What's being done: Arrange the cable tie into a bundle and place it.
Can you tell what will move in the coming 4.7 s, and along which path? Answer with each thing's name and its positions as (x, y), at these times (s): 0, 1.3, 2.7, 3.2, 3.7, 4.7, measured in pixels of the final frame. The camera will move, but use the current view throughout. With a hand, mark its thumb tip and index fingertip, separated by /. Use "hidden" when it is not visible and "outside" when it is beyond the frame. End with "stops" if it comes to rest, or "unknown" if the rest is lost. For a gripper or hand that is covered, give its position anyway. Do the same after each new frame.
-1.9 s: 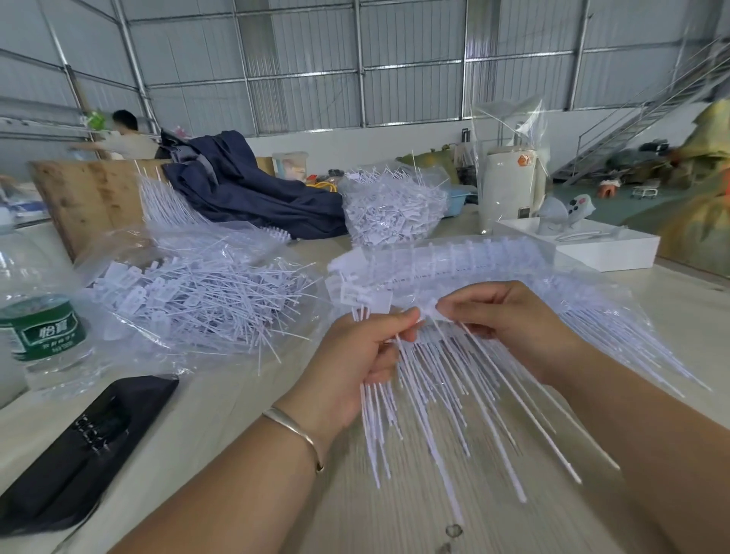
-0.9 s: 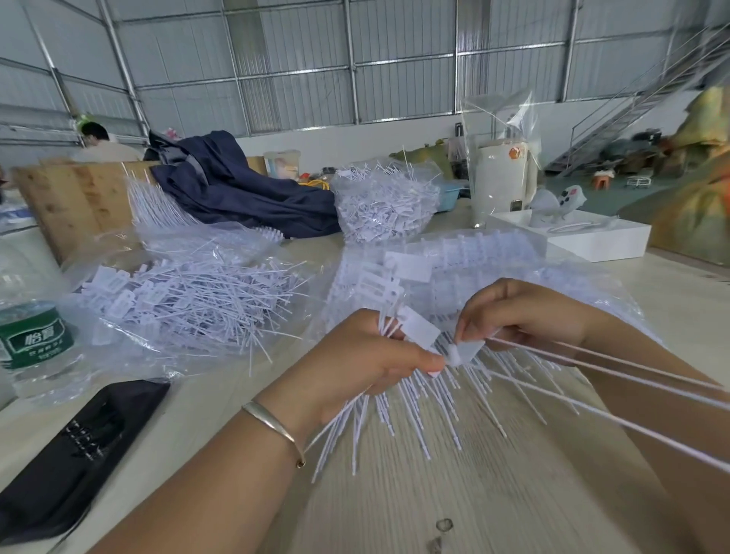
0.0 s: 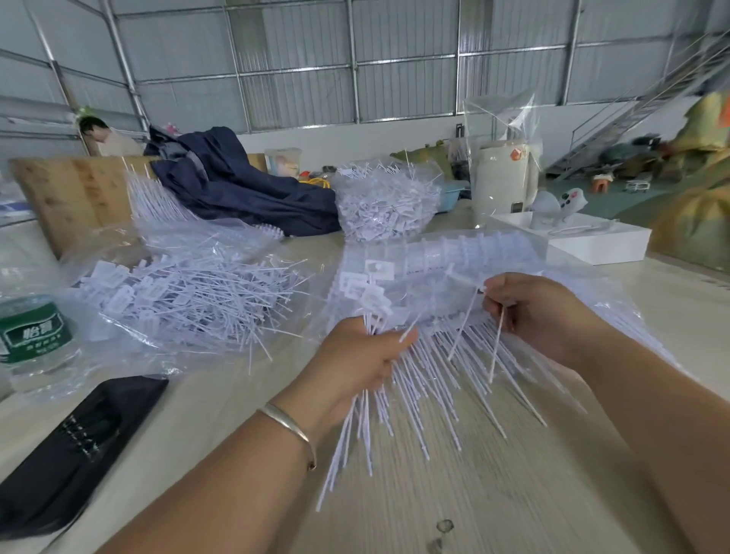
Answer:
bundle of white cable ties: (367, 334) (374, 338) (361, 337) (381, 361) (346, 328) (350, 329)
short strip of white cable ties: (484, 308) (436, 356) (448, 360) (497, 393) (465, 341) (428, 337)
left hand: (419, 328)/(401, 337) (428, 320)/(412, 329) (423, 340)/(398, 353) (437, 416)/(427, 407) (399, 333)/(378, 343) (401, 298)/(389, 326)
right hand: (488, 295)/(492, 301) (421, 310)/(406, 314) (426, 324)/(420, 330) (453, 384)/(451, 394) (463, 326)/(431, 311) (434, 299)/(440, 315)

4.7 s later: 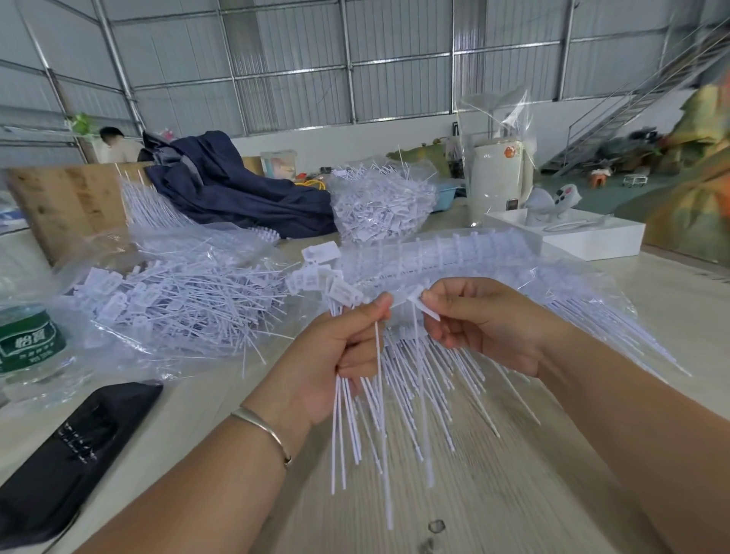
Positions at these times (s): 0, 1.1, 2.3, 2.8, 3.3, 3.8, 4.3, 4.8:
bundle of white cable ties: (340, 331) (357, 321) (343, 320) (349, 337) (369, 360) (342, 334) (319, 301) (218, 249)
short strip of white cable ties: (417, 337) (415, 347) (493, 271) (431, 336) hidden hidden hidden hidden
left hand: (391, 299)/(378, 328) (402, 320)/(389, 344) (379, 335)/(360, 342) (396, 325)/(375, 330) (392, 306)/(416, 334) (345, 269)/(359, 309) (327, 261)/(338, 300) (200, 264)/(222, 284)
right hand: (423, 300)/(429, 315) (406, 296)/(427, 315) (482, 267)/(503, 274) (423, 295)/(419, 310) (407, 294)/(420, 316) (354, 353)/(334, 373) (344, 334)/(355, 364) (237, 257)/(258, 287)

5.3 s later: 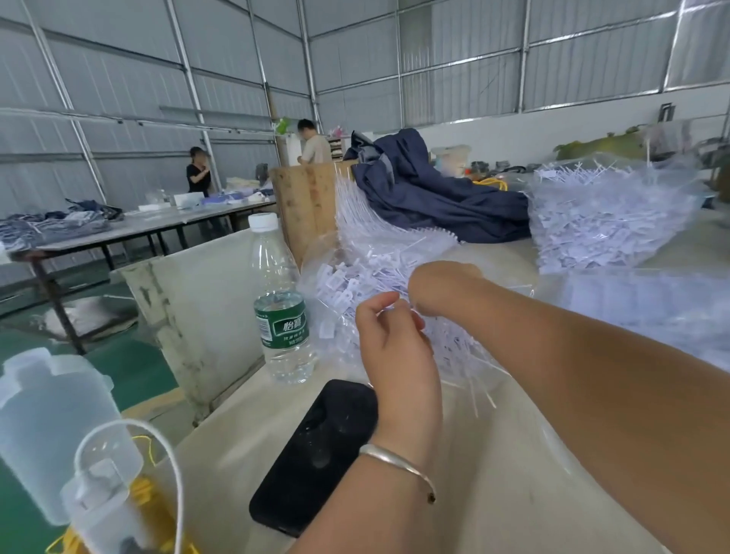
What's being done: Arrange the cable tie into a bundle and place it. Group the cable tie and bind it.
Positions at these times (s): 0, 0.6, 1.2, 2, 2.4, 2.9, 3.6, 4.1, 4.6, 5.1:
left hand: (399, 309)/(401, 297) (437, 321)/(446, 313) (681, 395)/(698, 417) (681, 428)/(660, 393) (697, 409)/(672, 393) (688, 423)/(658, 413) (676, 411)/(665, 436) (648, 440)/(651, 427) (675, 340)/(663, 367) (686, 408)/(686, 424)
right hand: (429, 297)/(429, 302) (422, 296)/(411, 270) outside outside outside outside unknown

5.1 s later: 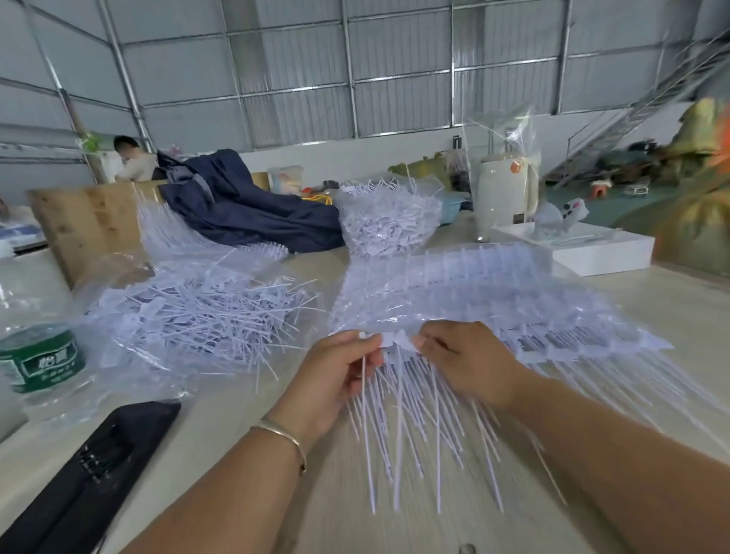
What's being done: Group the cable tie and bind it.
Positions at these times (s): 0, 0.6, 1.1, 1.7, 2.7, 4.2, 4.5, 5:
long strip of white cable ties: (479, 366) (493, 370) (478, 360) (486, 378) (479, 381) (482, 373) (476, 380) (486, 376)
left hand: (384, 339)/(380, 349) (398, 328)/(397, 330) (390, 323)/(389, 325) (390, 356)/(375, 360) (380, 311)/(380, 348) (375, 322)/(369, 344) (391, 316)/(395, 346) (398, 327)/(381, 344)
right hand: (414, 334)/(435, 356) (418, 327)/(419, 347) (412, 312)/(435, 329) (413, 342)/(427, 349) (414, 327)/(444, 345) (425, 318)/(447, 340) (415, 340)/(440, 352) (435, 335)/(448, 354)

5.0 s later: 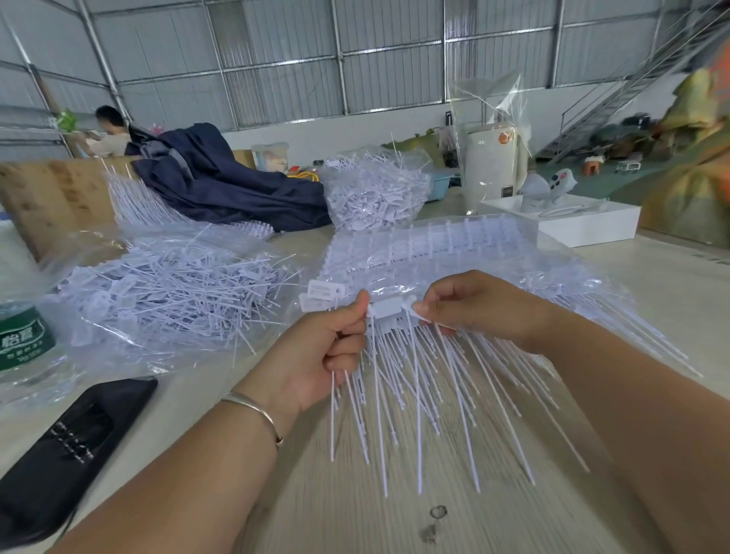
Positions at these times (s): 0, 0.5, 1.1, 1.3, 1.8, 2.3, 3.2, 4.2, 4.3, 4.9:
long strip of white cable ties: (462, 343) (457, 333) (466, 338) (460, 344) (461, 349) (444, 337) (449, 355) (443, 333) (444, 327) (440, 315)
second bundle of white cable ties: (339, 348) (362, 350) (342, 350) (343, 350) (347, 349) (351, 343) (338, 326) (327, 339) stops
left hand: (374, 296)/(356, 314) (401, 298)/(404, 316) (375, 334)/(356, 321) (370, 320)/(377, 313) (398, 324)/(377, 329) (383, 294)/(369, 306) (372, 327)/(365, 323) (372, 297)/(348, 303) (374, 289)/(346, 302) (362, 280)/(345, 300)
right hand: (411, 303)/(426, 324) (407, 273)/(425, 304) (426, 289)/(441, 305) (416, 304)/(423, 314) (396, 315)/(406, 322) (393, 291)/(402, 312) (405, 323)/(405, 330) (401, 286)/(422, 298) (397, 283)/(415, 297) (407, 269)/(418, 271)

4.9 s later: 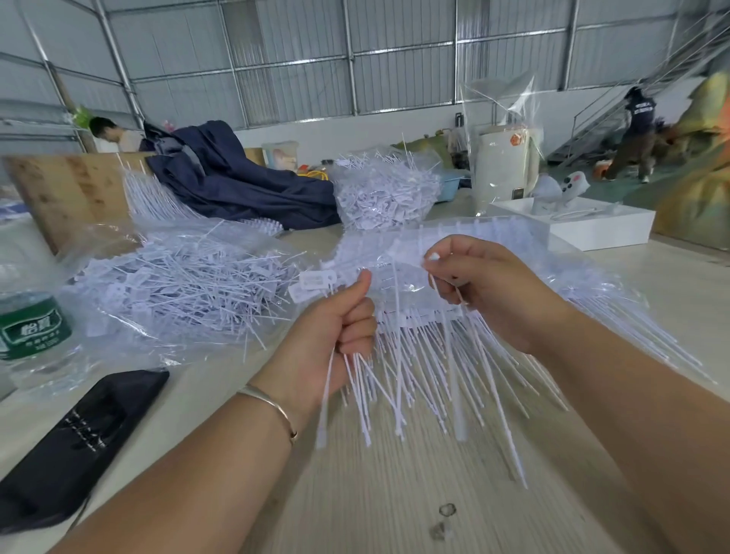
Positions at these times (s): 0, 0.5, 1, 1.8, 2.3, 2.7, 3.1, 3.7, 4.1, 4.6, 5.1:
long strip of white cable ties: (451, 314) (452, 332) (441, 332) (462, 341) (472, 333) (454, 347) (441, 336) (453, 322) (438, 341) (425, 335) (452, 326)
second bundle of white cable ties: (340, 337) (354, 336) (358, 336) (351, 334) (344, 332) (355, 340) (353, 329) (350, 327) (345, 334) (349, 329) (347, 325)
left hand: (374, 278)/(356, 297) (393, 275)/(383, 307) (403, 281)/(396, 300) (400, 305)/(380, 313) (393, 321)/(376, 310) (401, 292)/(393, 326) (394, 297)/(376, 308) (380, 282)/(368, 297) (367, 271)/(358, 314) (402, 296)/(388, 305) (392, 287)/(381, 295)
right hand: (419, 268)/(429, 270) (415, 281)/(414, 283) (410, 281)/(423, 286) (420, 297)/(435, 299) (421, 284)/(443, 288) (433, 312)/(423, 307) (417, 295)/(431, 299) (424, 281)/(425, 281) (426, 300)/(422, 296) (423, 295)/(422, 284) (425, 277)/(420, 273)

